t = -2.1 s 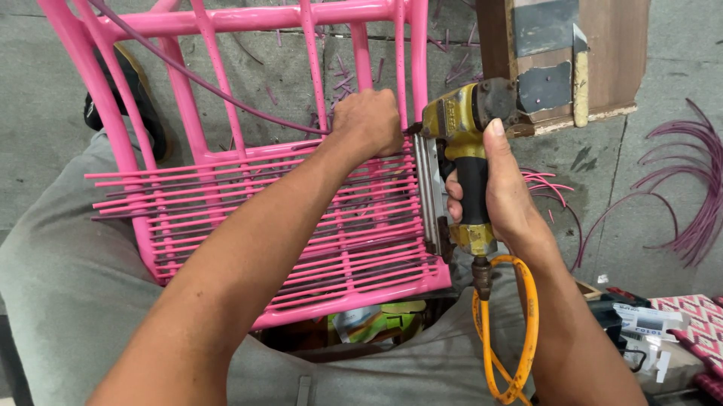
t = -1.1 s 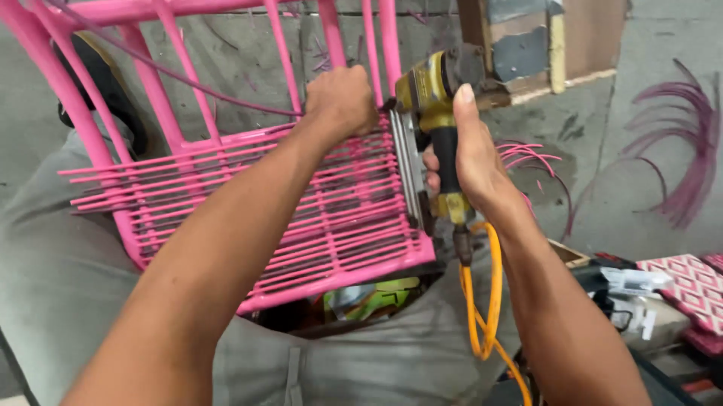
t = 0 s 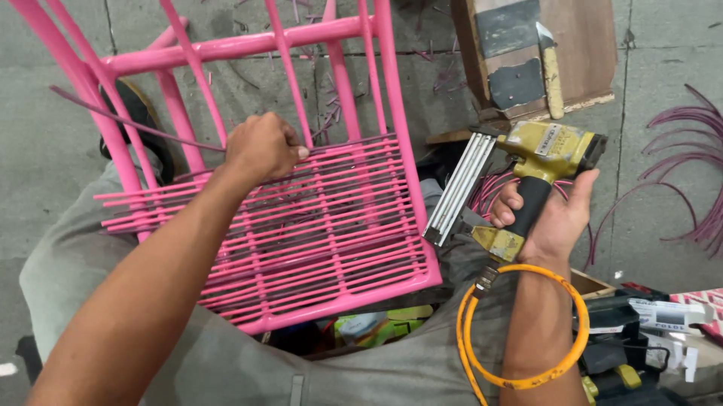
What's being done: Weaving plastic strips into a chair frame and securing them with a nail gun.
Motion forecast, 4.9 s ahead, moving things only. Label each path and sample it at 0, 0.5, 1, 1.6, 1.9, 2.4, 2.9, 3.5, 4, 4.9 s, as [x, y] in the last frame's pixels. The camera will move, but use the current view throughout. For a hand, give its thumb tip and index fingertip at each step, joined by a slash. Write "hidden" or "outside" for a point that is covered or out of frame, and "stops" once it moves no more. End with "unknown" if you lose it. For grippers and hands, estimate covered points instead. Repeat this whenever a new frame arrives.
yellow pneumatic nail gun: [539, 169] [532, 164] [539, 161] [487, 158] [485, 173] [457, 170] [427, 138] [398, 171] [375, 173] [445, 179]
long purple plastic strip: [224, 150] [229, 154] [229, 148] [232, 151] [234, 156] [242, 158] stops
left hand: [307, 156]/[298, 149] [306, 156]/[301, 153] [311, 154]/[302, 150] [310, 155]/[305, 152] [312, 159]/[307, 155] [313, 157]/[309, 152] [313, 158]/[307, 154] [310, 162]/[304, 153] [294, 168]/[293, 160] [290, 165]/[291, 151]
right hand: [606, 176]/[521, 187] [598, 167]/[516, 183] [611, 165]/[524, 173] [548, 155]/[470, 178] [542, 168]/[470, 186] [506, 159]/[446, 183] [460, 119]/[414, 146] [436, 160]/[389, 187] [405, 160]/[370, 199] [491, 172]/[434, 192]

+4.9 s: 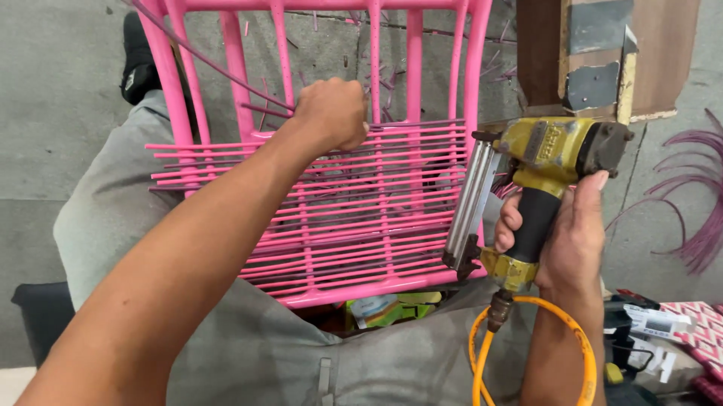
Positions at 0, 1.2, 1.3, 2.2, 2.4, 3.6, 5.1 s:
yellow pneumatic nail gun: [544, 174] [537, 176] [536, 177] [537, 177] [533, 175] [416, 126] [408, 137]
left hand: [342, 130]/[343, 115] [354, 121]/[350, 107] [356, 121]/[348, 109] [362, 129]/[356, 125] [364, 126]/[359, 126] [339, 130]/[342, 115] [344, 127]/[344, 115]
right hand: [613, 174]/[520, 185] [601, 179]/[514, 188] [600, 179]/[516, 183] [600, 179]/[512, 184] [595, 176]/[509, 198] [444, 112]/[414, 180] [426, 130]/[406, 165]

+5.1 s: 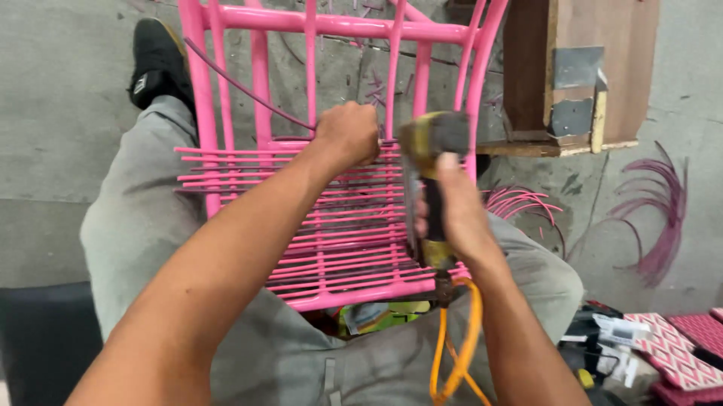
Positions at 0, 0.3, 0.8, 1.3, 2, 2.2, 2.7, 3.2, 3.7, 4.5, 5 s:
yellow pneumatic nail gun: [432, 161] [488, 194] [469, 206] [461, 208] [471, 209] [467, 205] [446, 188] [431, 184] [482, 202] [470, 202] [470, 202]
long purple plastic strip: [314, 129] [330, 141] [337, 145] [335, 141] [346, 147] [339, 147] [337, 140] stops
left hand: [363, 147]/[362, 136] [320, 140]/[311, 133] [309, 145]/[308, 142] [316, 141]/[313, 140] [335, 149]/[327, 148] [325, 146]/[322, 143] [318, 146]/[320, 142] [326, 146]/[320, 142] [328, 151]/[324, 144] [326, 147]/[325, 142] [325, 144]/[323, 139]
right hand: [451, 157]/[426, 186] [524, 188]/[473, 211] [505, 203]/[461, 247] [490, 207]/[451, 243] [498, 207]/[460, 245] [496, 205]/[458, 247] [470, 187]/[438, 232] [455, 179]/[425, 224] [518, 200]/[470, 244] [503, 199]/[461, 243] [502, 199]/[459, 237]

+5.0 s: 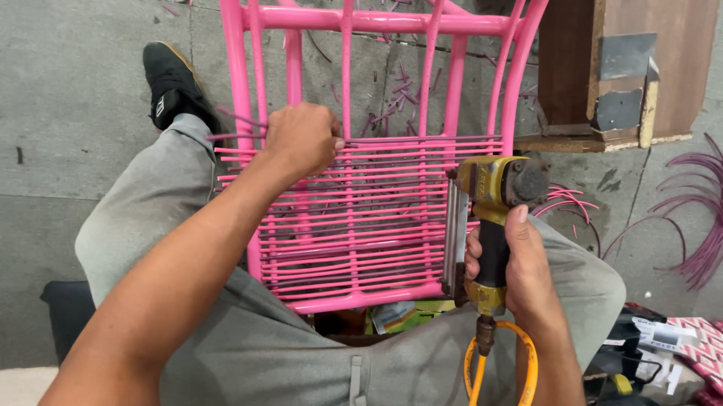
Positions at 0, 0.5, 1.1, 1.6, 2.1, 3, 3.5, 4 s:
yellow pneumatic nail gun: [493, 206] [470, 203] [517, 210] [573, 199] [549, 195] [546, 196] [546, 194] [534, 193]
right hand: [527, 205]/[480, 242] [504, 201]/[460, 239] [566, 212]/[498, 229] [644, 217]/[555, 218] [610, 203]/[532, 210] [610, 203]/[530, 223] [612, 205]/[531, 221] [590, 195]/[518, 213]

